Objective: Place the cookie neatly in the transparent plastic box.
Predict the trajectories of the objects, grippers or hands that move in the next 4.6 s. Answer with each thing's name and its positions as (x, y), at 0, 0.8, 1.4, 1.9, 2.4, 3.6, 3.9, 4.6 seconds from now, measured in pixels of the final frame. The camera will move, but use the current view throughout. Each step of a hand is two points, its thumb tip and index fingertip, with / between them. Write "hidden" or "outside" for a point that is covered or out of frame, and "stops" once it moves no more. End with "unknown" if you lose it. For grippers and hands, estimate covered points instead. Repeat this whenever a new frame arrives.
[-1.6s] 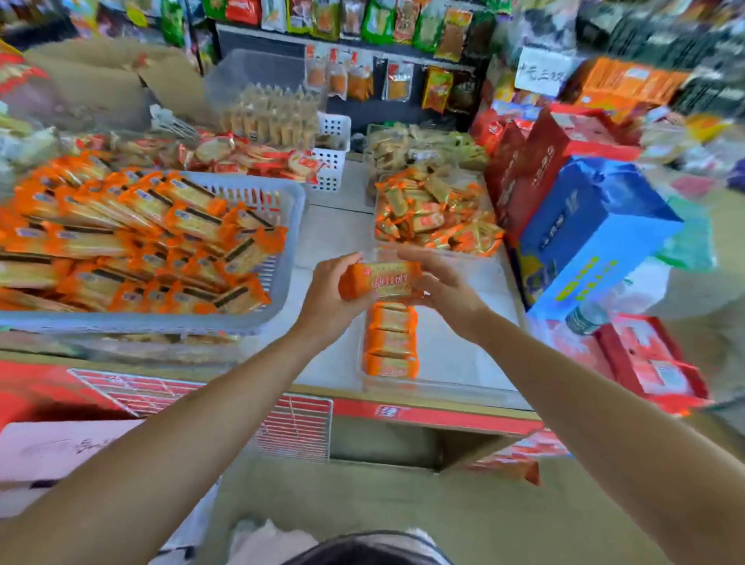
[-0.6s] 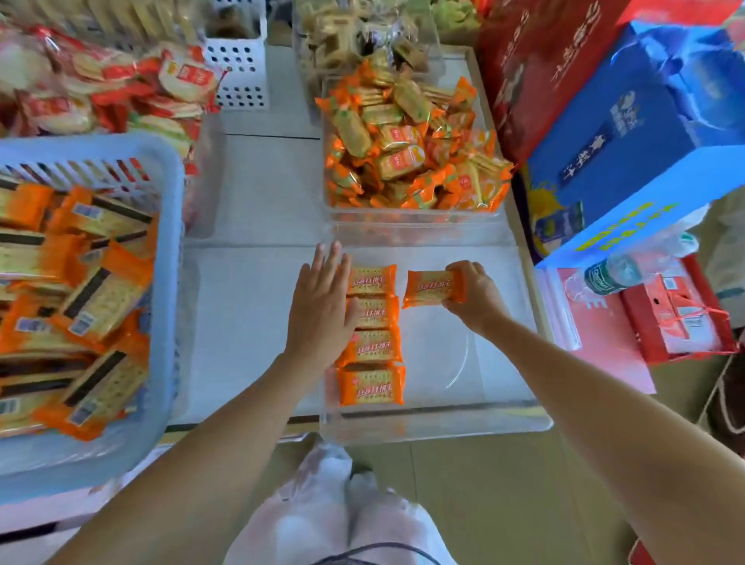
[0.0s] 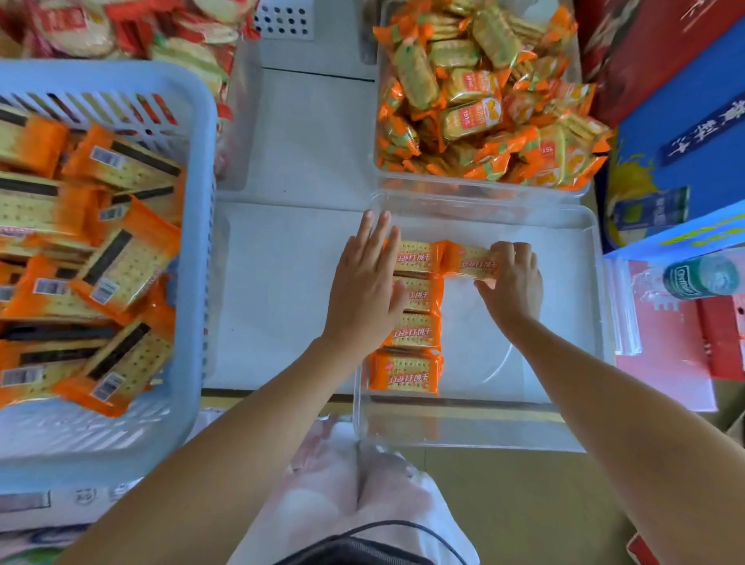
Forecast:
orange-wrapped cookie packet: hidden hidden hidden hidden hidden outside outside (458, 369)
left hand: (401, 272)/(396, 228) (304, 404)/(330, 369) outside outside outside outside outside (385, 373)/(401, 331)
right hand: (478, 286)/(496, 253) (397, 299)/(379, 297) outside outside outside outside outside (480, 400)/(494, 336)

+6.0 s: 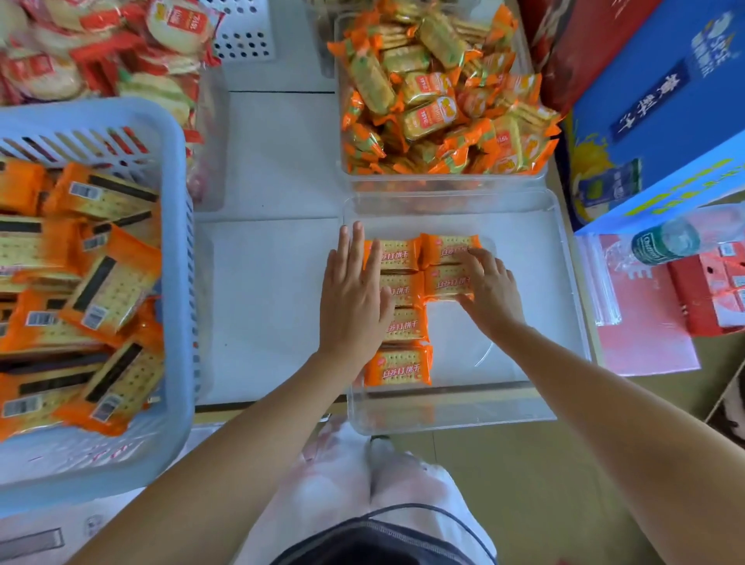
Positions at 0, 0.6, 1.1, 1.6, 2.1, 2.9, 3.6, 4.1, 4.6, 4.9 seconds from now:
left hand: (385, 281)/(375, 242) (395, 302)/(387, 265) (190, 468)/(211, 422) outside outside outside outside outside outside outside
right hand: (457, 294)/(462, 256) (452, 288)/(448, 264) (284, 365)/(258, 359) outside outside outside outside outside outside outside

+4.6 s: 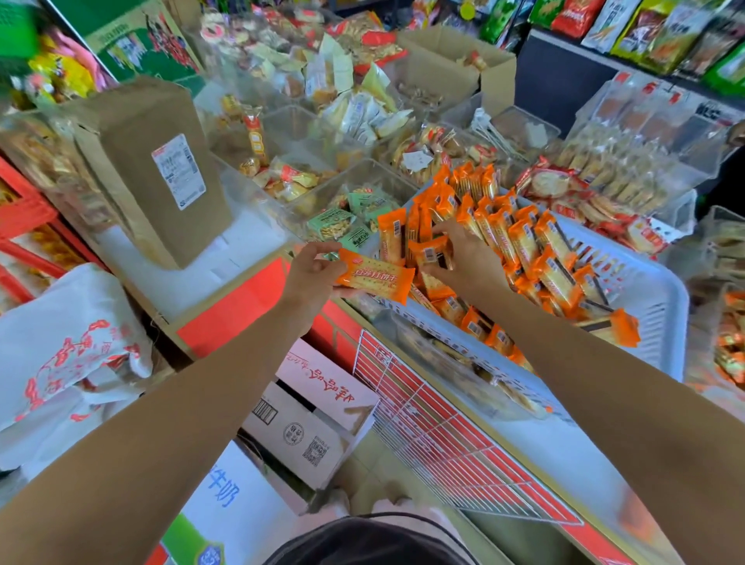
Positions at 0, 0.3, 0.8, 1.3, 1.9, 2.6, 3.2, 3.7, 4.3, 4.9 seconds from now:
orange-wrapped cookie packet: (374, 275) (383, 274) (398, 273) (485, 304) hidden hidden hidden hidden hidden hidden
orange-wrapped cookie packet: (431, 256) (445, 263) (460, 236) (534, 316) outside outside (738, 548) (743, 552) stops
left hand: (345, 265)/(342, 251) (355, 263)/(351, 248) (373, 258)/(369, 243) (478, 301)/(483, 278) outside (726, 495)/(724, 454) (727, 495)/(711, 456) outside (534, 366)/(520, 337) (485, 345)/(479, 320)
right hand: (425, 264)/(435, 232) (447, 261)/(451, 239) (460, 252)/(483, 231) (531, 342)/(546, 300) outside outside outside outside (616, 368)/(606, 359) (516, 350)/(517, 328)

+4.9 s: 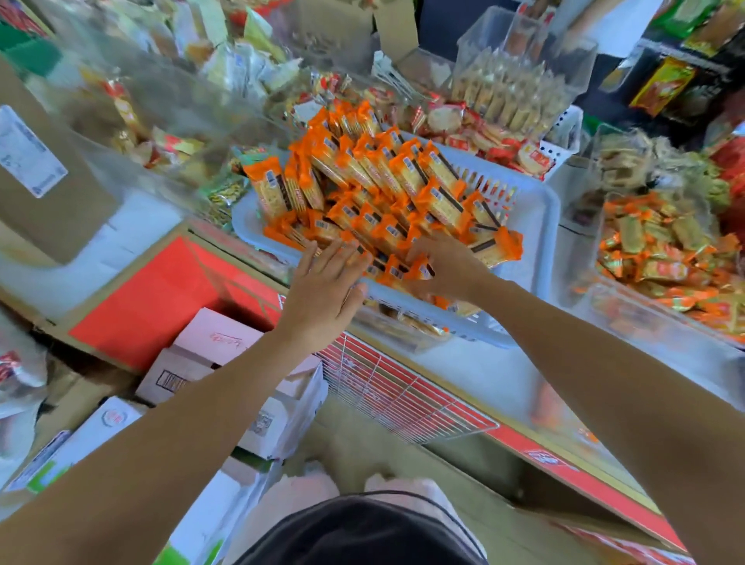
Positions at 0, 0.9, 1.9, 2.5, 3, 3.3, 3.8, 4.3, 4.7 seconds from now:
orange-wrapped cookie packet: (420, 271) (329, 238) (374, 233) hidden hidden hidden hidden hidden hidden
orange-wrapped cookie packet: hidden hidden (432, 224) (665, 346) (689, 424) (654, 449) (650, 453) (627, 448) (641, 457)
left hand: (365, 279)/(366, 259) (307, 231)/(310, 214) (373, 232)/(376, 214) (607, 315)/(617, 308) (648, 394)/(637, 375) (600, 398)/(604, 385) (597, 396)/(602, 382) (603, 396)/(601, 384) (595, 399)/(598, 388)
right hand: (408, 281)/(408, 260) (380, 220)/(365, 210) (452, 237)/(462, 200) (655, 371)/(663, 324) (691, 449)/(685, 401) (665, 472)/(653, 429) (668, 482)/(653, 438) (642, 471)/(630, 428) (641, 442)/(635, 423)

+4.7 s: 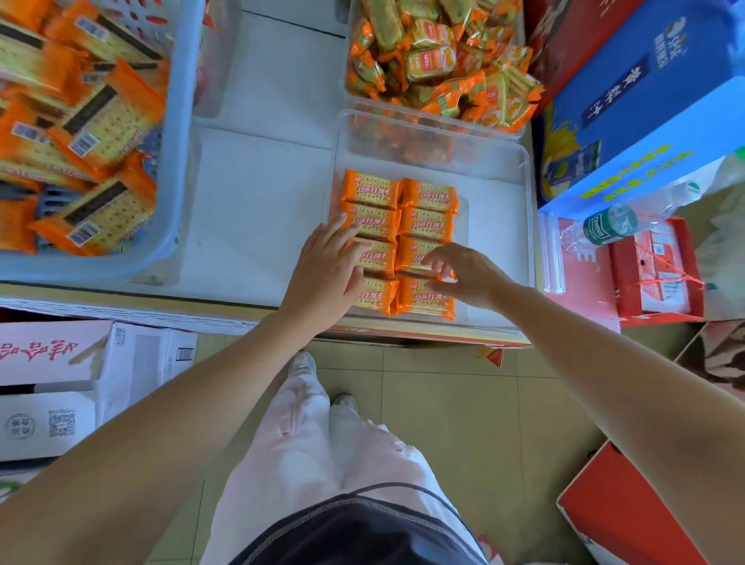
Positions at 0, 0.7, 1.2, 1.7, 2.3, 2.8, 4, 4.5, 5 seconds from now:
left hand: (358, 265)/(365, 249) outside outside outside outside outside outside outside outside
right hand: (426, 284)/(423, 265) (5, 159)/(17, 183) outside outside outside outside outside outside outside

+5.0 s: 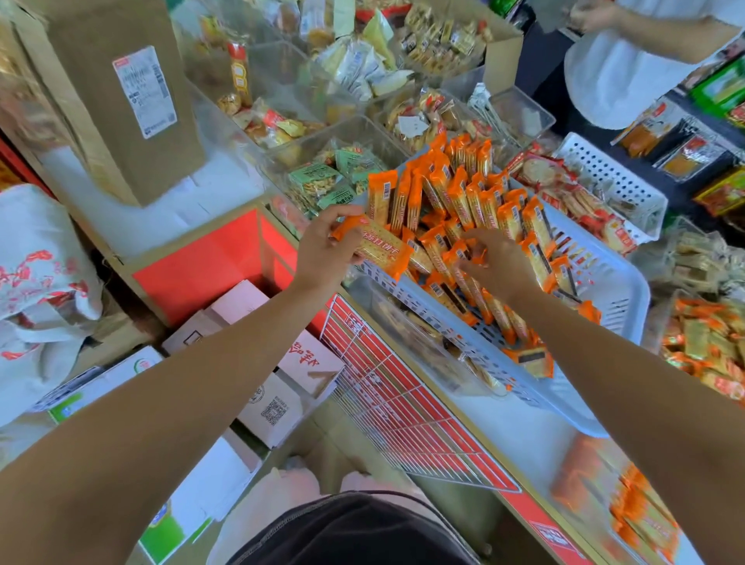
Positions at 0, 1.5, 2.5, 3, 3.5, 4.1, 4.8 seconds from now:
orange-wrapped cookie packet: (374, 243) (516, 306) hidden hidden hidden hidden hidden
orange-wrapped cookie packet: (468, 268) (566, 311) (735, 508) (642, 437) (631, 429) (661, 439) hidden
left hand: (357, 228)/(360, 213) (515, 291)/(521, 279) (689, 465)/(686, 440) (650, 441)/(656, 409) (658, 446)/(655, 408) (674, 455)/(678, 434) (515, 308)/(513, 293)
right hand: (456, 262)/(461, 236) (570, 341)/(593, 298) (732, 540)/outside (648, 459)/(660, 431) (638, 449)/(648, 426) (672, 441)/(672, 420) (586, 298)/(572, 294)

